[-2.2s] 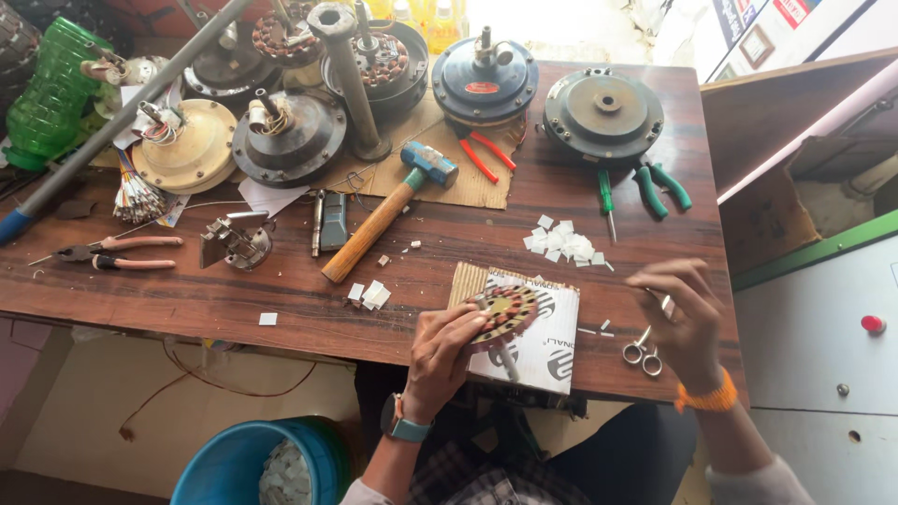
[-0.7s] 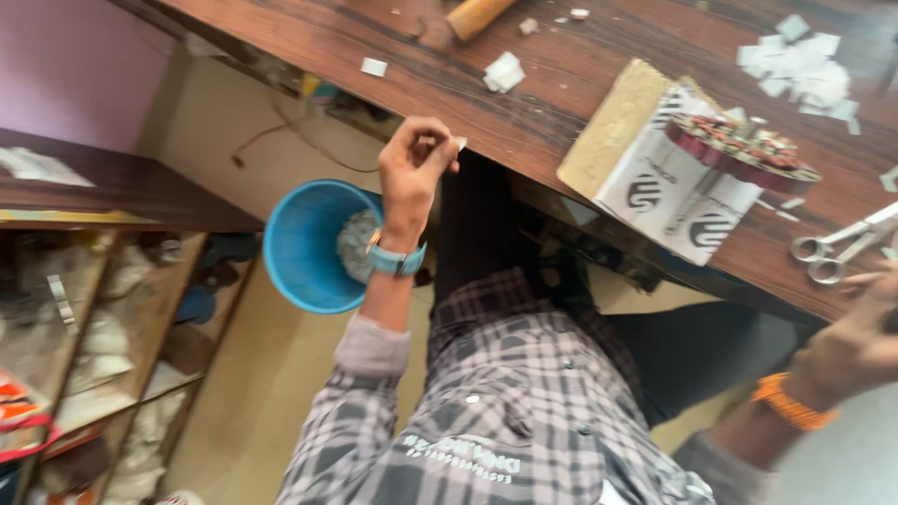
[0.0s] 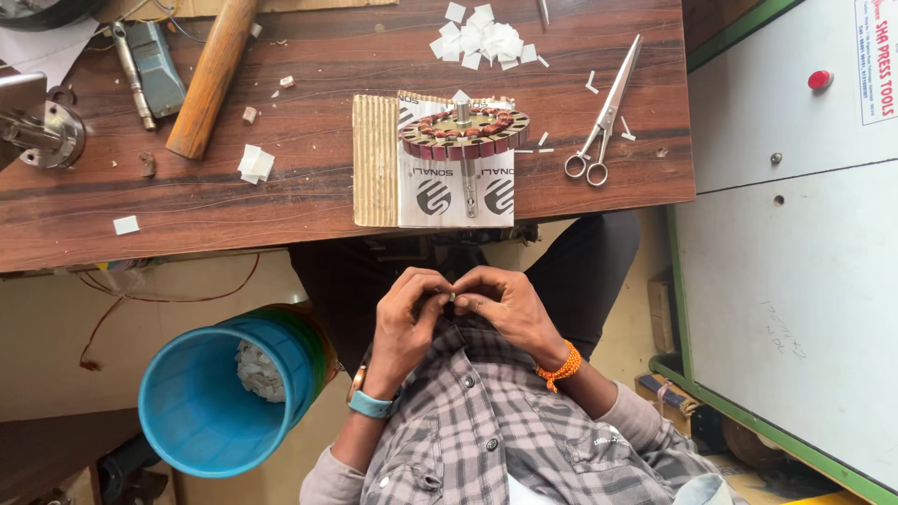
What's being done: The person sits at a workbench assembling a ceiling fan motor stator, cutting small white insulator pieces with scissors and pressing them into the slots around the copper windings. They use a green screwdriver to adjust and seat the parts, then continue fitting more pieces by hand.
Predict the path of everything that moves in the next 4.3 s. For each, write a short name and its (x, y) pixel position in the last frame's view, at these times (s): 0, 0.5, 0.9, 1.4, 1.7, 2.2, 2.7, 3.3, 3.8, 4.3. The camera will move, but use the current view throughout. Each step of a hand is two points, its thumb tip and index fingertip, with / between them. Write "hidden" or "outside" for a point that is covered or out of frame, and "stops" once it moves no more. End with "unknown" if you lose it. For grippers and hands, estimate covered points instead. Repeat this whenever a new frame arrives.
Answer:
steel scissors: (606, 118) (606, 118) (592, 127) (592, 185) (591, 279) (498, 332) (514, 339) (520, 327) (533, 314) (541, 310)
small white insulator piece: (452, 297) (443, 296) (423, 304) (396, 314) (439, 320) (482, 281) (499, 289) (505, 276) (514, 271) (507, 276)
left hand: (445, 295)/(445, 289) (451, 297)/(450, 292) (430, 317)/(432, 319) (391, 314)/(404, 299) (430, 319)/(443, 303) (478, 273)/(482, 266) (495, 281)/(496, 277) (502, 266)/(502, 260) (511, 260)/(513, 261) (500, 264)/(504, 265)
right hand: (461, 300)/(455, 294) (455, 299)/(458, 290) (574, 180)/(580, 164) (584, 244)/(616, 204) (532, 314)/(533, 289) (495, 407)/(475, 354) (505, 408)/(488, 359) (513, 393)/(498, 349) (530, 371)/(519, 352) (540, 387)/(497, 330)

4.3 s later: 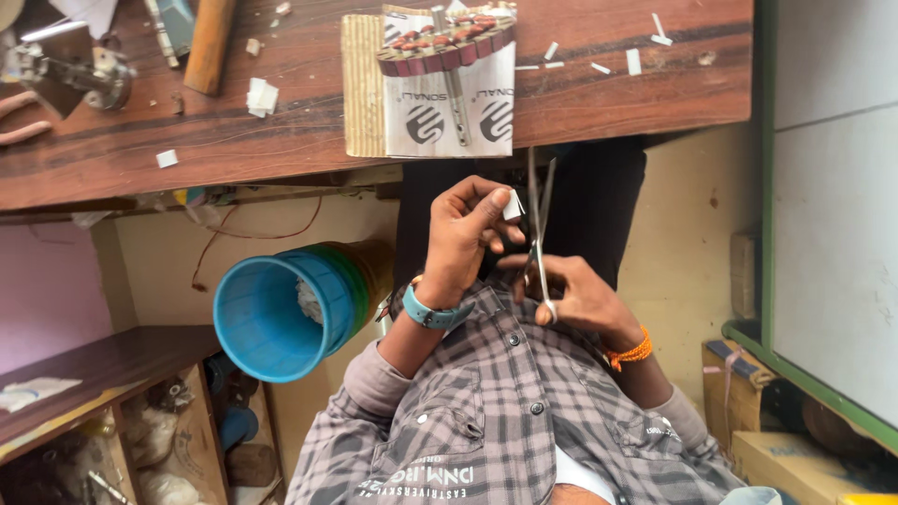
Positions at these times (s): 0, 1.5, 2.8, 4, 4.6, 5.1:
steel scissors: (537, 241) (550, 199) (619, 160) (474, 233) (480, 252) (483, 247)
small white insulator piece: (512, 206) (477, 236) (430, 193) (439, 194) stops
left hand: (503, 193)/(511, 195) (472, 240)/(461, 209) (447, 185)/(444, 188) (425, 188)/(429, 175) (437, 188)/(442, 179) (435, 183)/(440, 180)
right hand: (532, 322)/(506, 265) (496, 240)/(501, 214) (552, 186)/(558, 162) (475, 310)/(458, 263) (474, 331)/(467, 280) (476, 324)/(475, 284)

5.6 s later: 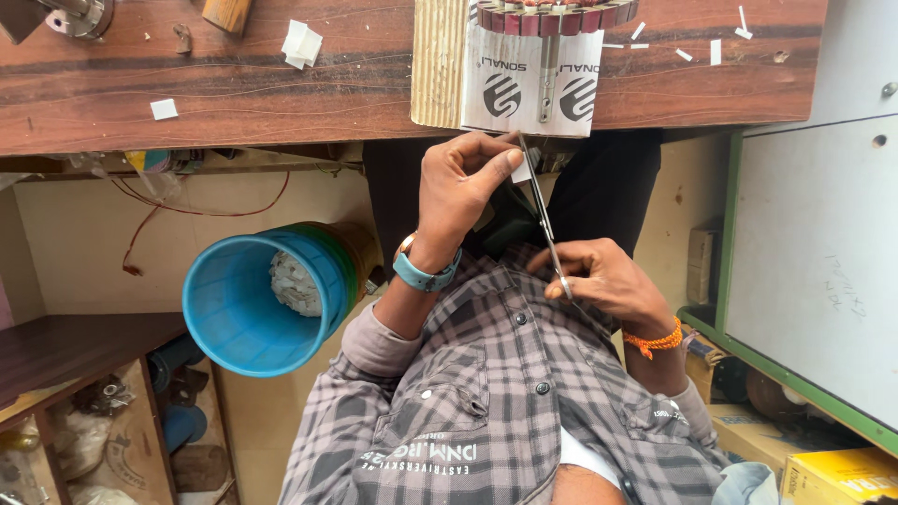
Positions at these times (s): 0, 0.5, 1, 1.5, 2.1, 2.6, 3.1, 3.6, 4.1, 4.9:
steel scissors: (544, 222) (703, 150) (568, 221) (544, 231) (531, 236) (525, 239) (686, 157) hidden hidden (677, 1)
small white insulator piece: (521, 168) (523, 162) (518, 165) (502, 160) (512, 185) (500, 193) (477, 174) (425, 175) (511, 196) hidden
left hand: (516, 153)/(518, 150) (526, 165)/(542, 144) (513, 159)/(525, 142) (499, 151)/(509, 130) (504, 182)/(507, 181) (496, 182)/(497, 187) (465, 170)/(468, 172) (418, 182)/(417, 179) (503, 194)/(501, 189) (229, 121)/(229, 111)
right hand: (546, 297)/(538, 275) (612, 221)/(602, 169) (551, 301)/(535, 245) (541, 313)/(525, 264) (534, 314)/(521, 268) (543, 312)/(533, 287) (656, 236)/(639, 193) (673, 146)/(671, 131) (560, 177)/(551, 159) (576, 323)/(570, 328)

